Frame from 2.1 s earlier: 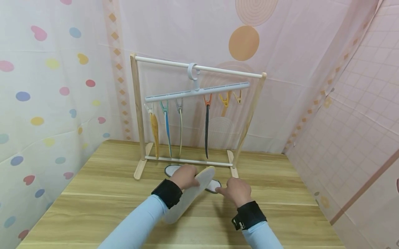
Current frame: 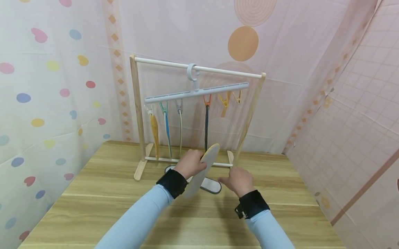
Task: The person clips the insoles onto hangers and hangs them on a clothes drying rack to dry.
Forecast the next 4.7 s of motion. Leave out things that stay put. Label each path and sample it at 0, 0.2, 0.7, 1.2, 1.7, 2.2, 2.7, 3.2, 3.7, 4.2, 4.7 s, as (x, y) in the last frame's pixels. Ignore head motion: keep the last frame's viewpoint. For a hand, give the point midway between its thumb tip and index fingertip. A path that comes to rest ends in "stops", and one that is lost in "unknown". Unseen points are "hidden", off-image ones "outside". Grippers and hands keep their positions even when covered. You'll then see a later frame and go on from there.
white and yellow insole: (202, 172) (204, 169) (205, 164) (206, 159) (206, 154) (208, 151) (210, 146) (212, 143) (213, 137) (215, 130) (216, 127)
left hand: (194, 164) (195, 161) (197, 154) (198, 150) (199, 146) (199, 142) (200, 138) (201, 135) (203, 136) stops
right hand: (215, 181) (215, 179) (217, 175) (219, 170) (221, 161) (223, 150) (224, 138) (223, 123) (220, 114) (215, 103) (213, 103)

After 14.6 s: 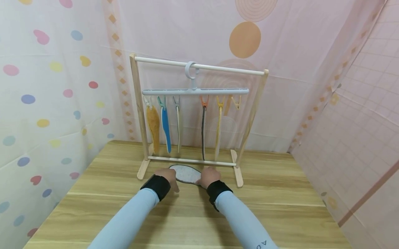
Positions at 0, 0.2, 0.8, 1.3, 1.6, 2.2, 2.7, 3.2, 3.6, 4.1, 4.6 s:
gray insole with dark edge: (195, 176) (195, 176) (194, 176) (193, 175) (193, 175) (194, 176) (194, 175) (194, 173) (194, 170) (196, 165) (202, 161)
left hand: (167, 185) (167, 185) (168, 185) (167, 186) (167, 185) (165, 185) (165, 186) (165, 185) (165, 183) (167, 179) (170, 173)
right hand: (191, 179) (191, 180) (190, 179) (190, 179) (191, 178) (194, 177) (193, 178) (191, 177) (192, 175) (191, 170) (197, 165)

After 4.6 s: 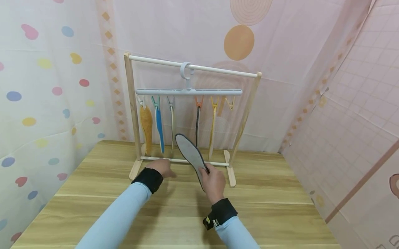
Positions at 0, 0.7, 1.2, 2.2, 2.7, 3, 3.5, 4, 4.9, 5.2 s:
gray insole with dark edge: (196, 161) (206, 155) (213, 152) (227, 150) (231, 149) (235, 148) (239, 148) stops
left hand: (164, 174) (168, 171) (173, 168) (182, 155) (189, 145) (194, 139) (204, 127) (213, 117) (222, 107) (223, 104)
right hand: (191, 165) (200, 162) (206, 161) (218, 158) (222, 156) (226, 156) (229, 156) (231, 156) (231, 154) (230, 153)

